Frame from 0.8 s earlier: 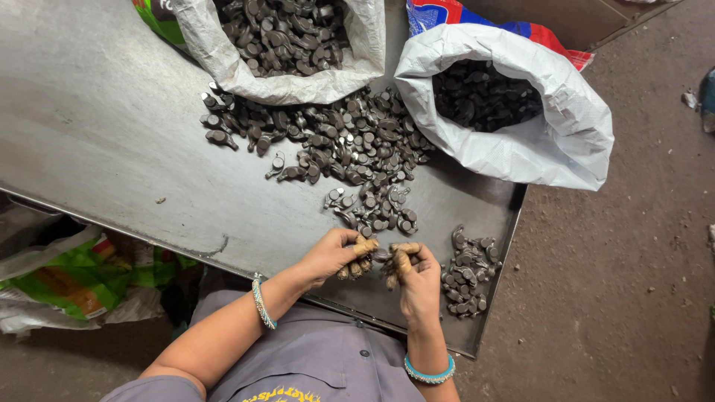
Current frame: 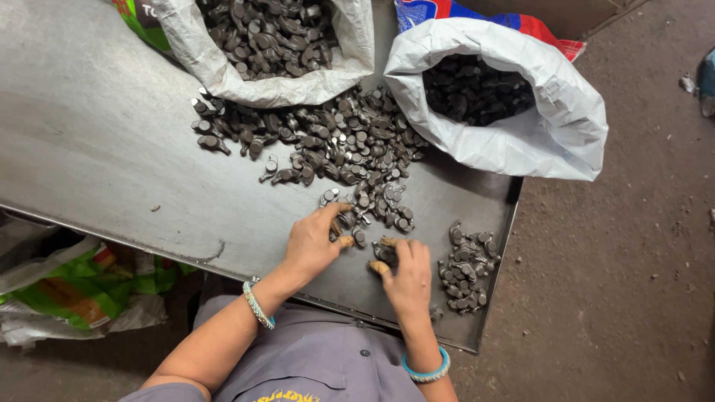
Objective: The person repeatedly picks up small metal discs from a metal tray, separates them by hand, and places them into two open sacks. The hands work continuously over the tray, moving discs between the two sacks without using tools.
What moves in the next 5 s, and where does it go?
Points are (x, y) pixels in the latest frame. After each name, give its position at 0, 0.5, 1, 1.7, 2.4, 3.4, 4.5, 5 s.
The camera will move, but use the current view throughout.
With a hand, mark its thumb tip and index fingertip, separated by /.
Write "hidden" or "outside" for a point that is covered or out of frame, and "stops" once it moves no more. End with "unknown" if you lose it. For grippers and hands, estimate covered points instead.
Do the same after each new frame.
handful of small dark metal pieces: (347, 227) (357, 237) (352, 251) (340, 251) (365, 261) (340, 249) (355, 265) (346, 253)
small bunch of dark metal discs: (384, 254) (407, 258) (403, 254) (392, 255) (397, 256) (397, 249) hidden hidden
left hand: (350, 240)/(345, 210) (366, 249)/(357, 227) (376, 242)/(376, 239) (363, 249)/(362, 231) (381, 249)/(379, 257) (349, 222)/(362, 232) (362, 236)/(379, 242) (354, 227)/(373, 229)
right hand: (377, 266)/(392, 245) (418, 254)/(410, 244) (415, 252)/(409, 239) (391, 259)/(387, 248) (409, 253)/(405, 244) (398, 258)/(411, 236) (402, 236)/(410, 222) (397, 246)/(409, 223)

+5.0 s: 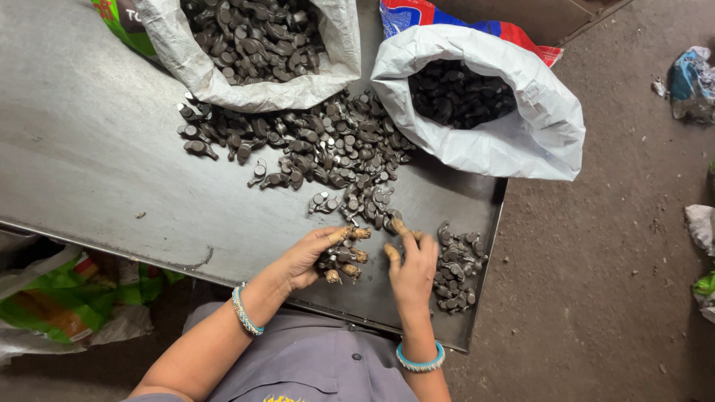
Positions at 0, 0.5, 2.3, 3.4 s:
left hand: (344, 230)/(363, 232) (345, 231)/(363, 234) (430, 79)/(437, 74) (245, 154)/(228, 92)
right hand: (387, 249)/(399, 226) (377, 262)/(392, 251) (394, 98)/(395, 96) (297, 186)/(288, 167)

